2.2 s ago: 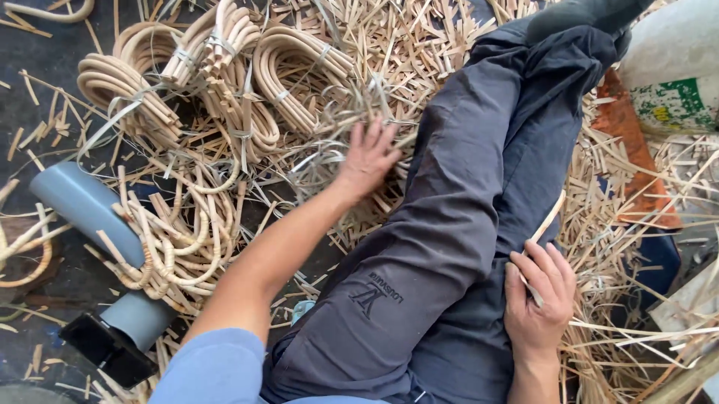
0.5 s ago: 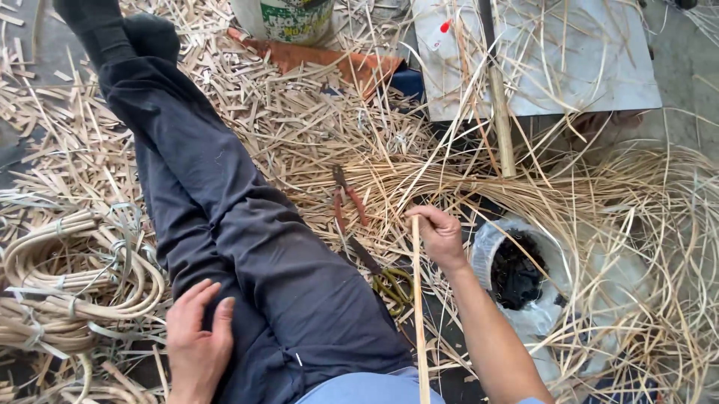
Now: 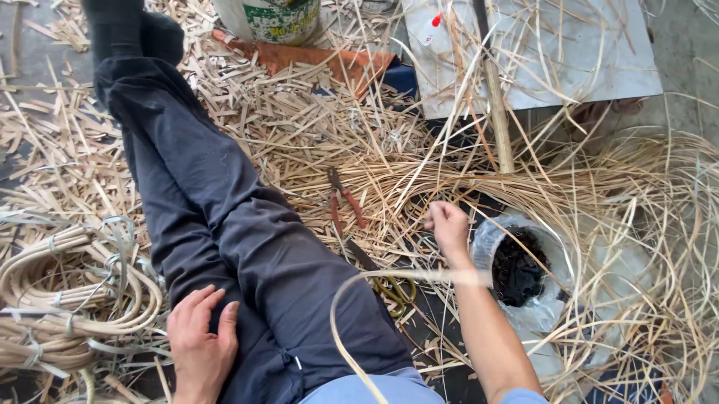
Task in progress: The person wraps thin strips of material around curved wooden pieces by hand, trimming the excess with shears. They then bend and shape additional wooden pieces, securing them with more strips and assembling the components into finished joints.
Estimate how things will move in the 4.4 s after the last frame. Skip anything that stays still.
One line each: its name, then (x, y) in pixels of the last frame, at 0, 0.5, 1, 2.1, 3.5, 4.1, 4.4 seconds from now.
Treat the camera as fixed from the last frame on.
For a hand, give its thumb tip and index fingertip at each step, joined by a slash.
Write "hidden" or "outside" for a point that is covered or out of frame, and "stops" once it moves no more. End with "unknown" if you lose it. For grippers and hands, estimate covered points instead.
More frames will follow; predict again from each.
thin flat rattan strip: (354, 281) (227, 316) (300, 225) (270, 218) (153, 194) (149, 257) (173, 276)
small tied bundle of curved rattan pieces: (133, 303) (29, 283) outside (40, 282) (114, 238) (142, 256) (101, 275)
U-shaped rattan piece: hidden hidden hidden hidden hidden (167, 214) (197, 176)
left hand: (229, 304)/(216, 291) (190, 278)/(147, 258) (140, 283)/(124, 271) (103, 291)/(83, 281) (130, 282)/(112, 273) (107, 309)/(89, 305) (37, 369)/(26, 357)
right hand: (430, 203)/(426, 204) outside (339, 289)/(329, 277) (238, 232)/(243, 227) (137, 259)/(146, 260) (185, 239)/(181, 225) (228, 226)/(230, 209)

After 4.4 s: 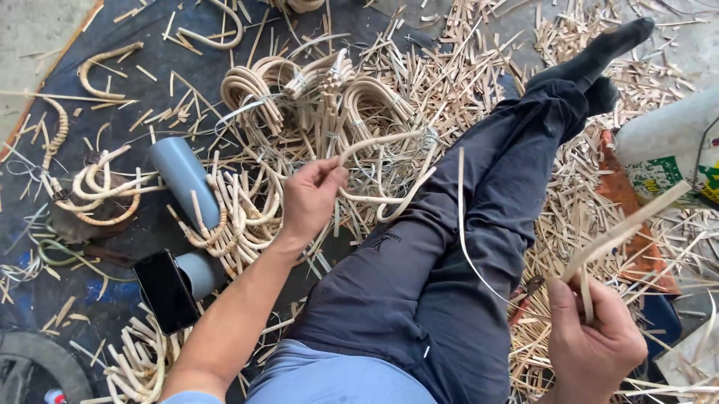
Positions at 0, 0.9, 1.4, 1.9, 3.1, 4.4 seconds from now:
thin flat rattan strip: (463, 241) outside (572, 374) (520, 371) (514, 347) hidden
small tied bundle of curved rattan pieces: (388, 168) (416, 173) stops
U-shaped rattan piece: (595, 249) (490, 317) (508, 367) (506, 365) (469, 302) (499, 326)
left hand: (344, 173)/(345, 161) (452, 304)/(470, 292) (498, 367)/(503, 351) (504, 371)/(525, 351) (472, 333)/(485, 333) (525, 394)/(547, 353)
right hand: (555, 281)/(570, 277) (594, 393)/(608, 389) (558, 393)/(567, 381) (527, 386)/(520, 383) (489, 375)/(498, 367) (537, 399)/(529, 393)

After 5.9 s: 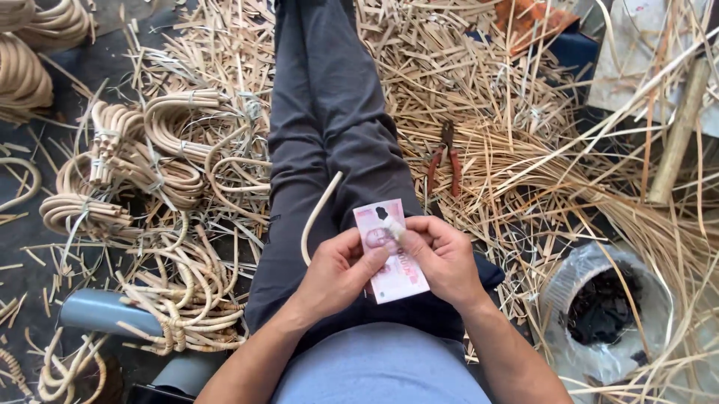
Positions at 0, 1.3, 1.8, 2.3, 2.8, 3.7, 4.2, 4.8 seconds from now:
U-shaped rattan piece: (311, 224) (284, 225) (335, 224) (314, 249) (314, 249) (314, 249) (314, 249) (324, 237)
pink banknote: (391, 250) hidden hidden hidden (461, 274) hidden hidden hidden
left hand: (382, 250)/(387, 245) (344, 256)/(334, 230) (370, 244)/(367, 222) (425, 293)/(422, 262) (451, 289)/(450, 268) (478, 321)/(474, 316) (446, 309)/(441, 302) (355, 267)/(352, 241)
right hand: (402, 235)/(395, 228) (456, 252)/(446, 245) (455, 267)/(442, 252) (443, 270)/(428, 254) (461, 274)/(463, 267) (456, 278)/(456, 265) (441, 207)/(443, 200) (455, 101)/(458, 88)

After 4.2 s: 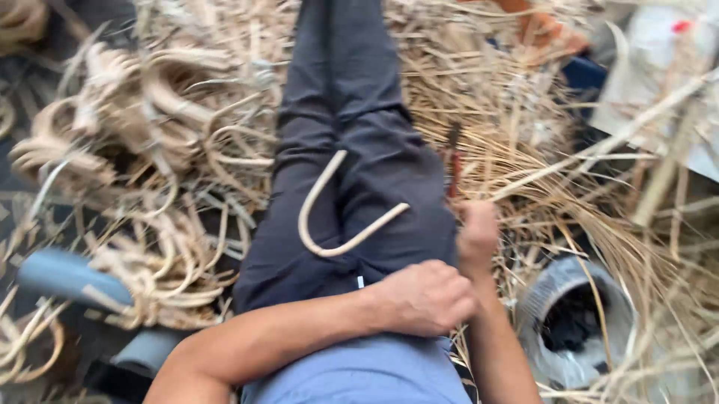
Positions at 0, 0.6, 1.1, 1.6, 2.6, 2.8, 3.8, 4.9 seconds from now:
U-shaped rattan piece: (324, 241) (344, 224) (350, 195) (238, 151) (221, 189) (212, 190) (140, 195) (210, 223)
straight pale rattan strip: hidden hidden hidden hidden (541, 132) (537, 123) (610, 189) (232, 145)
left hand: (457, 315)/(454, 308) (372, 259)/(375, 233) (378, 226)/(382, 203) (265, 166)/(257, 149) (252, 198)/(236, 175) (247, 199)/(243, 186) (154, 200)/(156, 197) (239, 215)/(243, 215)
right hand: (460, 217)/(464, 211) (486, 119)/(492, 107) (480, 178)/(477, 179) (525, 226)/(522, 225) (523, 158)/(518, 161) (519, 164)/(517, 165) (588, 209)/(579, 217) (468, 159)/(463, 160)

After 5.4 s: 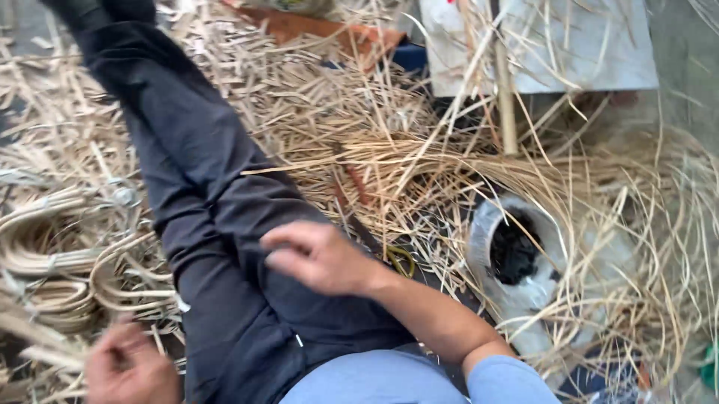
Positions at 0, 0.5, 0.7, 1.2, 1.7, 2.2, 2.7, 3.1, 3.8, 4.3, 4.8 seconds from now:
U-shaped rattan piece: (62, 350) (249, 201) (247, 197) (241, 205) (241, 200) (239, 203) (235, 198) (232, 193) (270, 183) (145, 207) (168, 185)
straight pale rattan strip: (173, 151) (167, 115) stops
thin flexible rattan strip: hidden hidden hidden hidden hidden hidden (518, 156) (462, 201) (446, 210) (309, 216) (334, 223)
left hand: (133, 325)/(133, 324) (300, 208)/(279, 184) (302, 201)/(285, 184) (293, 210)/(277, 198) (295, 207)/(278, 195) (296, 206)/(278, 194) (291, 204)/(275, 188) (284, 203)/(268, 192) (318, 207)/(314, 191) (205, 225)/(205, 222) (213, 201)/(215, 207)
right hand: (281, 259)/(273, 239) (454, 149)/(456, 150) (456, 154)/(456, 158) (410, 192)/(419, 192) (447, 161)/(459, 152) (465, 176)/(471, 168) (512, 167)/(507, 170) (447, 213)/(453, 204) (447, 203)/(443, 204) (410, 213)/(409, 208) (500, 216)/(506, 202)

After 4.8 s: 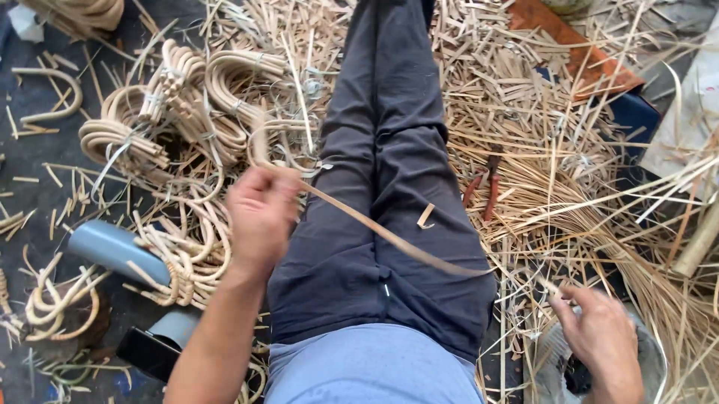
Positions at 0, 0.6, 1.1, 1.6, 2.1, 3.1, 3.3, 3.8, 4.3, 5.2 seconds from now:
U-shaped rattan piece: (264, 151) (325, 219) (348, 238) (370, 268) (384, 270) (376, 265) (376, 266) (367, 226) stops
thin flexible rattan strip: (388, 233) (427, 231) (427, 224) (399, 250) (398, 264) (393, 262) (390, 261) (414, 235) (374, 248) (400, 287)
left hand: (293, 177)/(293, 182) (316, 219)/(315, 207) (345, 255)/(351, 241) (364, 279)/(361, 256) (373, 282)/(375, 265) (373, 273)/(368, 259) (372, 274)/(364, 259) (360, 233)/(351, 222) (364, 230)/(357, 221) (373, 245)/(369, 239)
right hand: (548, 286)/(558, 275) (441, 247)/(436, 233) (438, 238)/(440, 230) (418, 257)/(416, 248) (408, 275)/(404, 263) (417, 270)/(392, 260) (412, 268)/(389, 258) (432, 249)/(429, 234) (378, 268)/(370, 267) (385, 252)/(387, 238)

